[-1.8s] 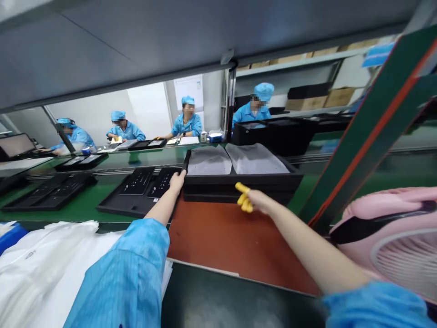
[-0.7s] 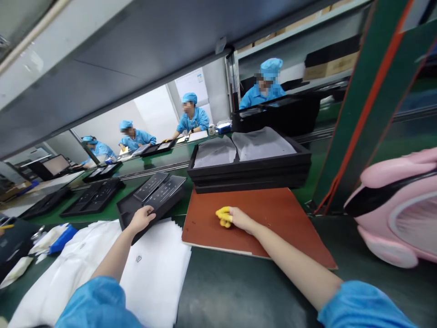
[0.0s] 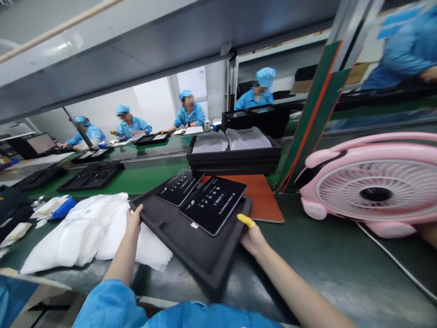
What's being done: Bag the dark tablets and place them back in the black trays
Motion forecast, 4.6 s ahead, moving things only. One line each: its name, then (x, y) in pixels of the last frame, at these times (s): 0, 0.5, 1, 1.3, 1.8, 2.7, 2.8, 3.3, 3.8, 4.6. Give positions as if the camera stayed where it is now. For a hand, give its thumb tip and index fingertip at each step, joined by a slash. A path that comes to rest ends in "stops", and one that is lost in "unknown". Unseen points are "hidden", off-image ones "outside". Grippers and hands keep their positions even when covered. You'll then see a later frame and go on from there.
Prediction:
black foam tray: (188, 228) (240, 226) stops
dark tablet: (213, 203) (249, 199) (249, 199) (249, 199) (253, 196) (247, 205) (243, 214) (229, 219) (213, 211) (240, 195)
dark tablet: (179, 187) (204, 183) stops
translucent white bag: hidden (139, 222) (139, 222) (138, 223) (178, 225) (194, 225) (193, 222) (181, 208) (210, 208) (243, 196)
left hand: (142, 203)/(133, 203) (158, 229)/(155, 232) (165, 208)/(166, 212) (155, 202)/(156, 204) (193, 206)/(190, 215) (195, 199)/(193, 207) (191, 194)/(189, 201) (216, 213)/(215, 221) (269, 212)/(264, 220) (224, 177)/(217, 181)
right hand: (236, 215)/(232, 214) (267, 214)/(261, 203) (285, 211)/(288, 201) (275, 198)/(271, 186) (237, 168)/(242, 169) (280, 205)/(282, 205) (269, 217)/(271, 218) (261, 216)/(262, 215) (247, 208)/(247, 216) (307, 145)/(307, 131)

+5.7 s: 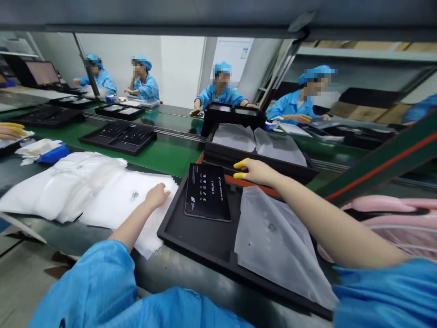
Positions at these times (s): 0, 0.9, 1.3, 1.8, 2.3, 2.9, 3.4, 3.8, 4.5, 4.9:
dark tablet: (207, 191) (215, 187) (267, 178) (230, 219) (238, 214) (237, 205) (217, 204) (219, 209) (198, 210) (201, 211)
translucent white bag: (131, 202) (131, 200) (137, 200) (187, 218) (214, 190) (245, 208) (231, 211) (230, 215) (198, 210) (201, 211)
left hand: (170, 191)/(168, 188) (158, 188)/(160, 192) (150, 171)/(153, 176) (181, 180)/(183, 187) (226, 218)/(221, 228) (246, 200)/(244, 185) (201, 184)/(194, 182) (206, 189)/(199, 188) (181, 195)/(179, 197) (181, 200)/(183, 198)
right hand: (234, 176)/(233, 168) (207, 163)/(216, 161) (293, 173)/(298, 174) (262, 227)/(260, 227) (270, 221)/(260, 219) (262, 207)/(257, 206) (290, 201)/(288, 197) (244, 172)/(249, 162) (272, 309)/(262, 299) outside

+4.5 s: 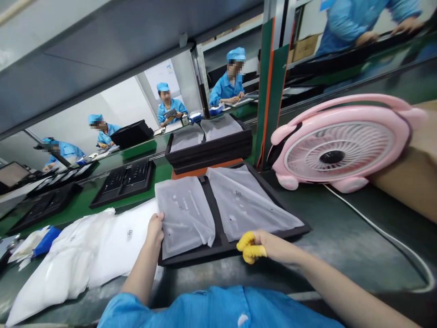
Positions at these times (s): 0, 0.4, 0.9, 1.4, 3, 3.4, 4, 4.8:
black foam tray: (218, 219) (218, 219) (219, 213) (187, 137) (203, 133) stops
dark tablet: (247, 202) (247, 202) (248, 200) (211, 120) (218, 124) stops
dark tablet: (183, 215) (186, 215) (187, 211) (160, 139) (184, 134) stops
translucent white bag: (247, 202) (247, 202) (248, 200) (211, 120) (218, 124) stops
translucent white bag: (183, 215) (186, 215) (187, 211) (160, 139) (184, 134) stops
black foam tray: (124, 182) (124, 182) (124, 182) (124, 182) (145, 194) (179, 222) (226, 220) (226, 220)
dark tablet: (137, 174) (137, 174) (137, 174) hidden (156, 187) (193, 197) (226, 188) (233, 187)
dark tablet: (116, 179) (116, 179) (116, 179) (116, 179) (134, 173) (154, 186) (168, 191) (168, 191)
left hand: (164, 211)/(162, 214) (165, 215)/(167, 213) (165, 227)/(162, 222) (134, 155)/(140, 155) (146, 215)/(147, 214) (125, 213)/(122, 211) (149, 230)/(150, 234) (153, 216)/(153, 220)
right hand: (242, 256)/(240, 254) (252, 280)/(255, 282) (241, 234)/(239, 236) (205, 145)/(206, 144) (158, 193)/(160, 194) (211, 209)/(209, 207) (225, 189)/(221, 181) (213, 163)/(216, 160)

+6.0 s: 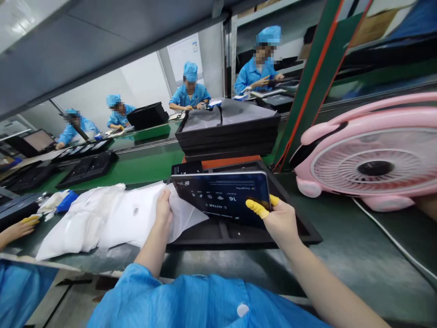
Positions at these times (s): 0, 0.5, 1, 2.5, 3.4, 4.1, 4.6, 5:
dark tablet: (224, 197) (222, 203) hidden (251, 195) (267, 201) stops
dark tablet: (187, 169) (187, 169) (187, 169) (187, 169) (185, 189) (171, 174) (214, 186) (209, 206)
translucent white bag: (179, 214) (174, 191) (204, 199) (251, 192) (267, 197) stops
translucent white bag: hidden hidden (133, 215) (133, 215) (133, 215) (137, 210) (171, 219) (175, 214)
left hand: (169, 185)/(172, 190) (199, 204)/(198, 196) (230, 192)/(228, 182) (233, 185)/(233, 184) (160, 199)/(160, 201) (141, 193)/(144, 194) (180, 202)/(183, 205) (165, 189)/(167, 194)

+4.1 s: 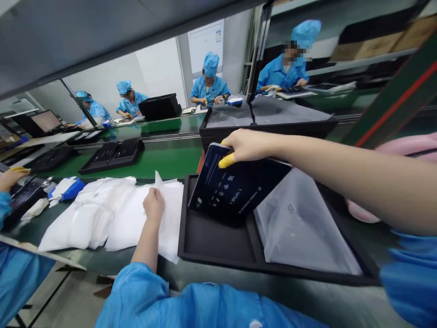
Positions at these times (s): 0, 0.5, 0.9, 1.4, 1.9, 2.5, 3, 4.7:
black foam tray: (256, 232) (256, 232) (256, 232) (256, 232) (256, 232) (256, 232) (256, 232) (259, 113)
dark tablet: (300, 223) (300, 223) (300, 223) (300, 223) (300, 223) (300, 223) (300, 223) (292, 99)
dark tablet: (236, 185) (321, 213) (281, 235) (281, 219) (256, 216) (238, 207) (230, 210) (231, 110)
translucent white bag: (300, 223) (300, 223) (300, 223) (300, 223) (300, 223) (300, 223) (300, 223) (292, 99)
translucent white bag: (152, 210) (191, 225) (201, 223) (219, 184) (231, 207) (240, 207) (224, 205) (231, 110)
left hand: (157, 191)/(160, 192) (202, 207)/(203, 210) (188, 190)/(190, 197) (229, 205)/(225, 214) (239, 191)/(232, 184) (197, 188)/(194, 188) (200, 188)/(199, 189) (199, 121)/(202, 122)
right hand: (221, 166)/(226, 157) (346, 190)/(348, 184) (279, 221)/(277, 218) (281, 207)/(278, 204) (252, 199)/(251, 196) (306, 176)/(290, 160) (233, 131)/(233, 119) (300, 122)/(300, 118)

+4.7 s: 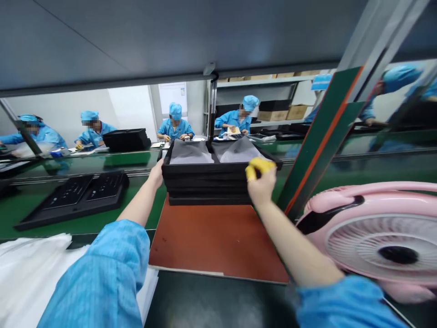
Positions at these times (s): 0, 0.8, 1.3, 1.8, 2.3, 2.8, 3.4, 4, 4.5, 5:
black foam tray: (76, 199) (91, 196) (101, 226) (150, 287) (224, 287) stops
dark tablet: (102, 188) (113, 186) (124, 214) (179, 251) (241, 241) (241, 241) (245, 236) (305, 238) (227, 272) (208, 306)
dark tablet: (70, 191) (82, 188) (94, 211) (135, 231) (179, 235) stops
translucent white bag: hidden hidden hidden hidden (57, 321) (57, 321) (82, 296) (148, 319) (152, 319) outside
left hand: (160, 161)/(164, 162) (130, 199)/(126, 198) (87, 259)/(85, 257) (57, 257)/(39, 261) (120, 285)/(122, 286) (118, 267)/(118, 271) (84, 266)/(86, 268) (186, 303)/(188, 309) (154, 279)/(156, 292) (168, 262)/(166, 271)
right hand: (248, 172)/(247, 169) (205, 239)/(202, 238) (164, 242)/(158, 254) (200, 291)/(200, 283) (274, 254)/(279, 236) (243, 221)/(241, 209) (236, 198)/(243, 195) (351, 254)/(354, 244) outside/(293, 301) outside

